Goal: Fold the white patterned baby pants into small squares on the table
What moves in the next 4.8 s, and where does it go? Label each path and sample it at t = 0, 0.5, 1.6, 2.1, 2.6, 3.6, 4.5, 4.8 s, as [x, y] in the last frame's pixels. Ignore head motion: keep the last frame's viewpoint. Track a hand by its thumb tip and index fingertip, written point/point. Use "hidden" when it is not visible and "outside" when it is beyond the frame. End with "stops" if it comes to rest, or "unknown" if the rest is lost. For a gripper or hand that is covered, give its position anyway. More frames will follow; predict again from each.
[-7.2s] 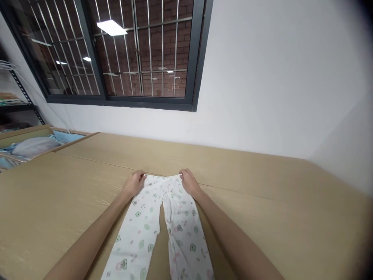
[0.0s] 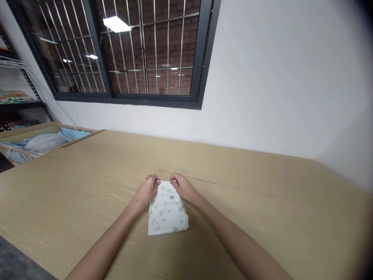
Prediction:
white patterned baby pants: [167, 208] [166, 204] [166, 210] [166, 207] [166, 197] [167, 187] [167, 190] [167, 190]
left hand: [158, 180]/[160, 183] [170, 248]/[169, 229] [168, 253]/[171, 231] [153, 235]/[158, 229] [154, 207]/[156, 203] [167, 186]/[162, 173] [170, 204]/[167, 185] [162, 200]/[166, 185]
right hand: [173, 181]/[170, 182] [151, 220]/[143, 202] [159, 201]/[152, 187] [173, 205]/[170, 200] unknown

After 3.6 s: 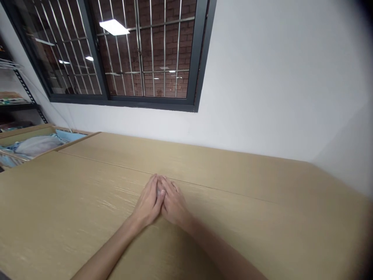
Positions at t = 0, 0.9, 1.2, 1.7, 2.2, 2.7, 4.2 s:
white patterned baby pants: [161, 192] [161, 195] [162, 196] [162, 195] [168, 202] [166, 198] [167, 203]
left hand: [161, 191]/[157, 177] [164, 211]/[162, 190] [157, 206]/[161, 190] [156, 192]/[156, 192] [161, 208]/[158, 198] [177, 241]/[180, 224] [160, 200]/[154, 207]
right hand: [161, 197]/[156, 181] [165, 211]/[166, 185] [170, 207]/[166, 187] [172, 188]/[171, 182] [177, 181]/[181, 180] [160, 211]/[149, 208] [180, 185]/[174, 186]

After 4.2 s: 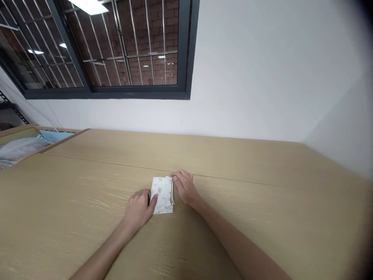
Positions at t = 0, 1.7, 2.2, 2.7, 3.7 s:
white patterned baby pants: [163, 195] hidden hidden [124, 254] [161, 209]

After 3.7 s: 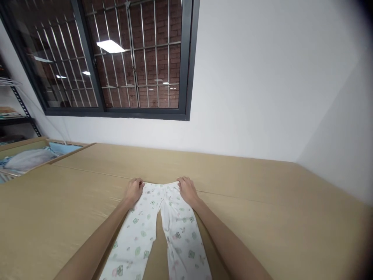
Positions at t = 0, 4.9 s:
white patterned baby pants: [159, 226] [152, 250]
right hand: [180, 183]/[176, 182] [152, 261]/[152, 251]

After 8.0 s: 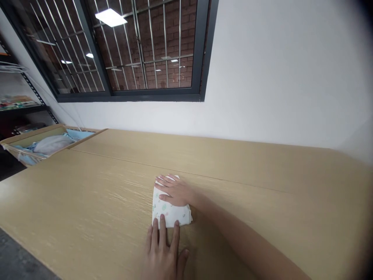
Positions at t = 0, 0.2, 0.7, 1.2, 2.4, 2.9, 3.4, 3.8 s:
white patterned baby pants: [170, 204] [170, 204] [169, 202] [168, 192] [167, 185] [169, 184] [168, 182] [177, 183]
left hand: [177, 244]/[178, 221] [178, 245]/[178, 222] [156, 226]/[162, 224] [157, 199]/[158, 200] [175, 193]/[167, 178] [164, 189]/[156, 176] [163, 193]/[163, 178] [169, 187]/[166, 181]
right hand: [159, 197]/[153, 186] [160, 195]/[154, 183] [175, 207]/[172, 199] unknown

